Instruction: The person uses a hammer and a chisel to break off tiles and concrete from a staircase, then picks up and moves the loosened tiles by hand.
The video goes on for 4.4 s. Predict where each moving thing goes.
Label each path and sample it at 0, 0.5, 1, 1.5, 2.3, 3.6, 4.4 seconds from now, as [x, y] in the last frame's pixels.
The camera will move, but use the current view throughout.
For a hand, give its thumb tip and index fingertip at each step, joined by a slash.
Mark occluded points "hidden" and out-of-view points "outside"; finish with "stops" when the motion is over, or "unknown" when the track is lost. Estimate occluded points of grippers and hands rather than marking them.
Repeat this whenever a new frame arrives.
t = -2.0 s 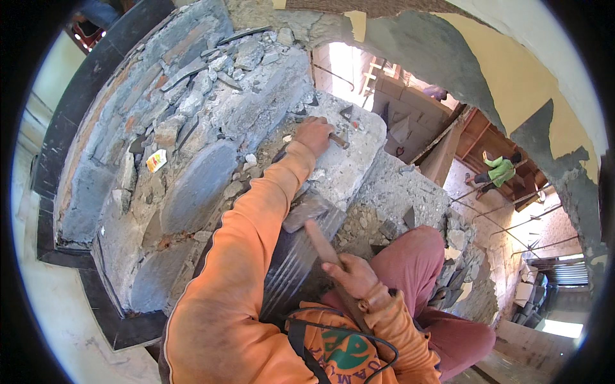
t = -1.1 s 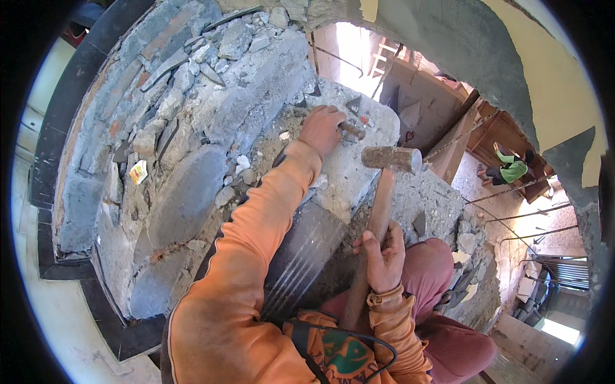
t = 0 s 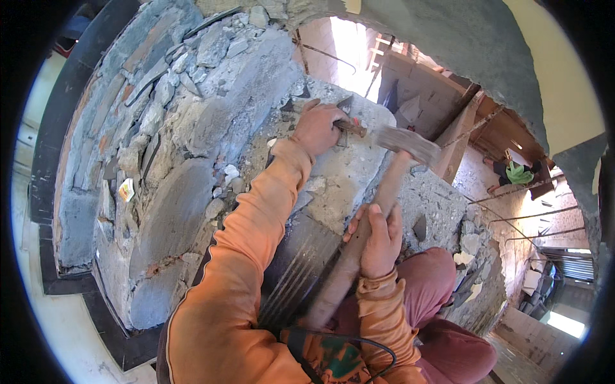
wooden-handled sledgehammer: [384, 195] [383, 208] [373, 183] [396, 194] [394, 187] [412, 231] [410, 237]
metal chisel: [344, 126] [335, 102] [335, 118] [334, 106] [356, 120] [332, 114] [331, 111]
left hand: [338, 127]/[350, 121] [329, 107]/[336, 97] [335, 120]/[345, 111] [327, 110]/[335, 101] [337, 124]/[352, 114] [329, 119]/[335, 108] [328, 124]/[336, 115]
right hand: [375, 204]/[376, 200] [374, 221]/[374, 216] [363, 197]/[366, 193] [390, 201]/[390, 196] [374, 191]/[375, 190] [409, 231]/[412, 216] [406, 241]/[404, 238]

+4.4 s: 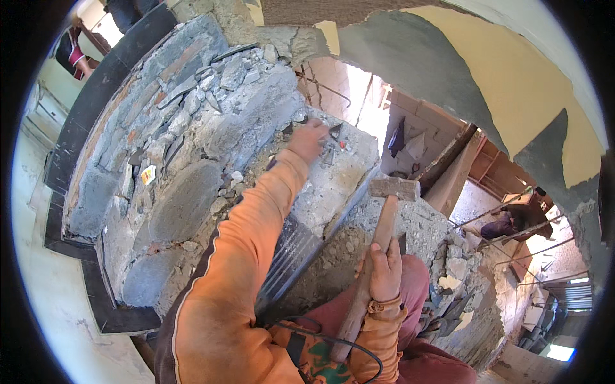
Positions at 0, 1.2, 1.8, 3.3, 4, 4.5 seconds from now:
wooden-handled sledgehammer: [381, 242] [361, 198] [362, 196] [363, 199] [368, 187] [361, 197]
metal chisel: [325, 137] [355, 143] [355, 144] [346, 136] [347, 136] [341, 139]
left hand: [321, 148]/[328, 140] [354, 144]/[353, 141] [355, 142]/[354, 139] [336, 133]/[344, 127] [341, 137]/[350, 131] [335, 136]/[344, 130]
right hand: [376, 245]/[376, 243] [360, 203]/[364, 201] [362, 198]/[361, 199] [358, 199]/[356, 199] [363, 195]/[362, 195] [354, 205]/[353, 207]

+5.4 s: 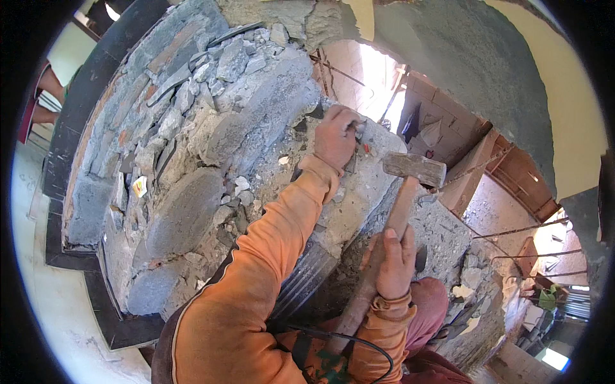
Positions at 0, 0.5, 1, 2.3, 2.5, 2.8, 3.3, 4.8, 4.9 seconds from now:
wooden-handled sledgehammer: [395, 226] [417, 287] [412, 326] [443, 343] [442, 347] [428, 338] [402, 351] [433, 345] [437, 351]
metal chisel: [354, 128] [340, 166] [323, 210] [278, 242] [297, 276] [280, 277] [241, 210] [323, 288] [337, 288]
left hand: [351, 130]/[360, 125] [357, 222]/[367, 225] [324, 204]/[329, 203] [282, 255]/[284, 249] [284, 276]/[291, 274] [276, 273]/[277, 270] [251, 212]/[255, 209] [348, 322]/[348, 322] [361, 325]/[360, 324]
right hand: [391, 228]/[388, 228] [416, 289]/[410, 284] [408, 332]/[403, 324] [449, 341]/[449, 328] [448, 343]/[447, 332] [432, 336]/[439, 313] [392, 361]/[391, 352] [432, 351]/[436, 333] [435, 355]/[437, 342]

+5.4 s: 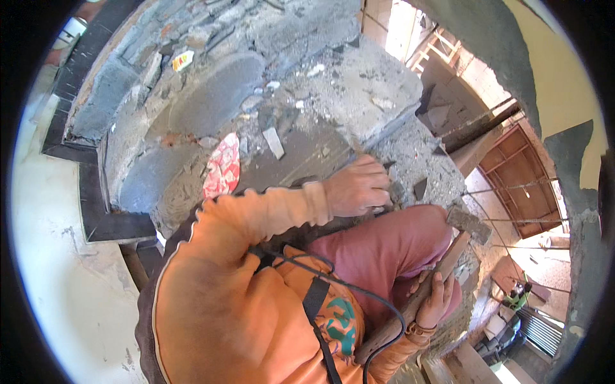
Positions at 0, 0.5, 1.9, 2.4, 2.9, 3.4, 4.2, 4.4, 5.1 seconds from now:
wooden-handled sledgehammer: [441, 272] [435, 264] [447, 271] [461, 262] [435, 240] [443, 242] [431, 238] [430, 240] [408, 223]
metal chisel: [370, 182] hidden [379, 175] [383, 165] [378, 163] [392, 161] [383, 156] [382, 159] [382, 125]
left hand: [371, 195]/[371, 192] [339, 176]/[342, 175] [406, 201]/[410, 199] [415, 178]/[419, 175] [409, 182]/[413, 174] [388, 161]/[393, 156] [395, 171]/[399, 169] [398, 166]/[403, 163] [394, 142]/[402, 141]
right hand: [439, 273]/[438, 264] [433, 268]/[433, 257] [451, 273]/[450, 259] [464, 260]/[457, 245] [440, 246]/[431, 240] [432, 222]/[424, 221] [433, 236]/[421, 233] [439, 235]/[426, 232] [417, 198]/[408, 203]

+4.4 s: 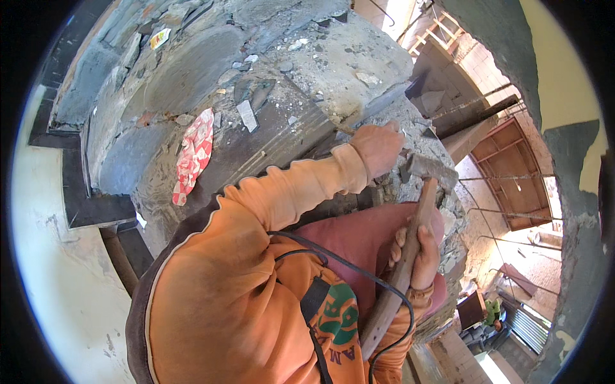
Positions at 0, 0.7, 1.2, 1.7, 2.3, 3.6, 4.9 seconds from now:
wooden-handled sledgehammer: [416, 230] [393, 210] [340, 202] [306, 225] [306, 225] hidden hidden
metal chisel: [370, 141] [368, 103] [203, 138] hidden hidden hidden hidden
dark grooved stair tile: [274, 132] [274, 132] [274, 132] [284, 138] [283, 145] [372, 251] [395, 329]
left hand: [387, 150]/[392, 147] [381, 121]/[390, 121] [198, 142]/[200, 138] [264, 132]/[271, 109] [325, 101]/[327, 99] unknown
right hand: [426, 226]/[412, 222] [405, 185]/[395, 189] [365, 153]/[375, 158] [338, 126]/[350, 126] [326, 103]/[330, 114] [348, 262]/[347, 242] [378, 340]/[377, 337]

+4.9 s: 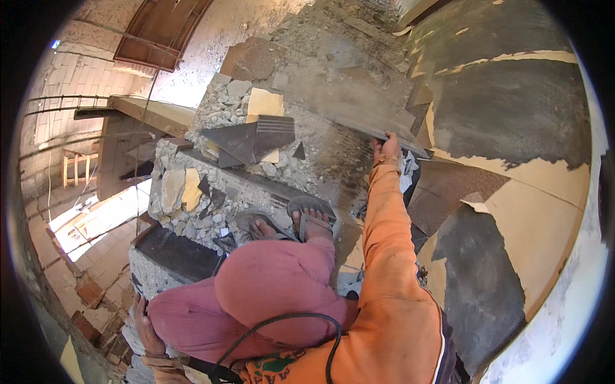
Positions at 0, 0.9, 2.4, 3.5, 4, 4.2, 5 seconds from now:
dark grooved stair tile: [360, 120] [368, 120] [361, 107] [345, 109] hidden hidden hidden
left hand: [143, 317]/[143, 299] [134, 326]/[147, 312] [132, 328]/[143, 324] [221, 372]/[205, 367] [248, 368]/[230, 371] [241, 380]/outside [248, 377]/[244, 382]
right hand: [388, 131]/[386, 130] [379, 133]/[374, 133] [352, 137]/[361, 132] [302, 126]/[307, 116] [153, 346]/[148, 341] [187, 336]/[179, 321] [225, 314]/[219, 290]

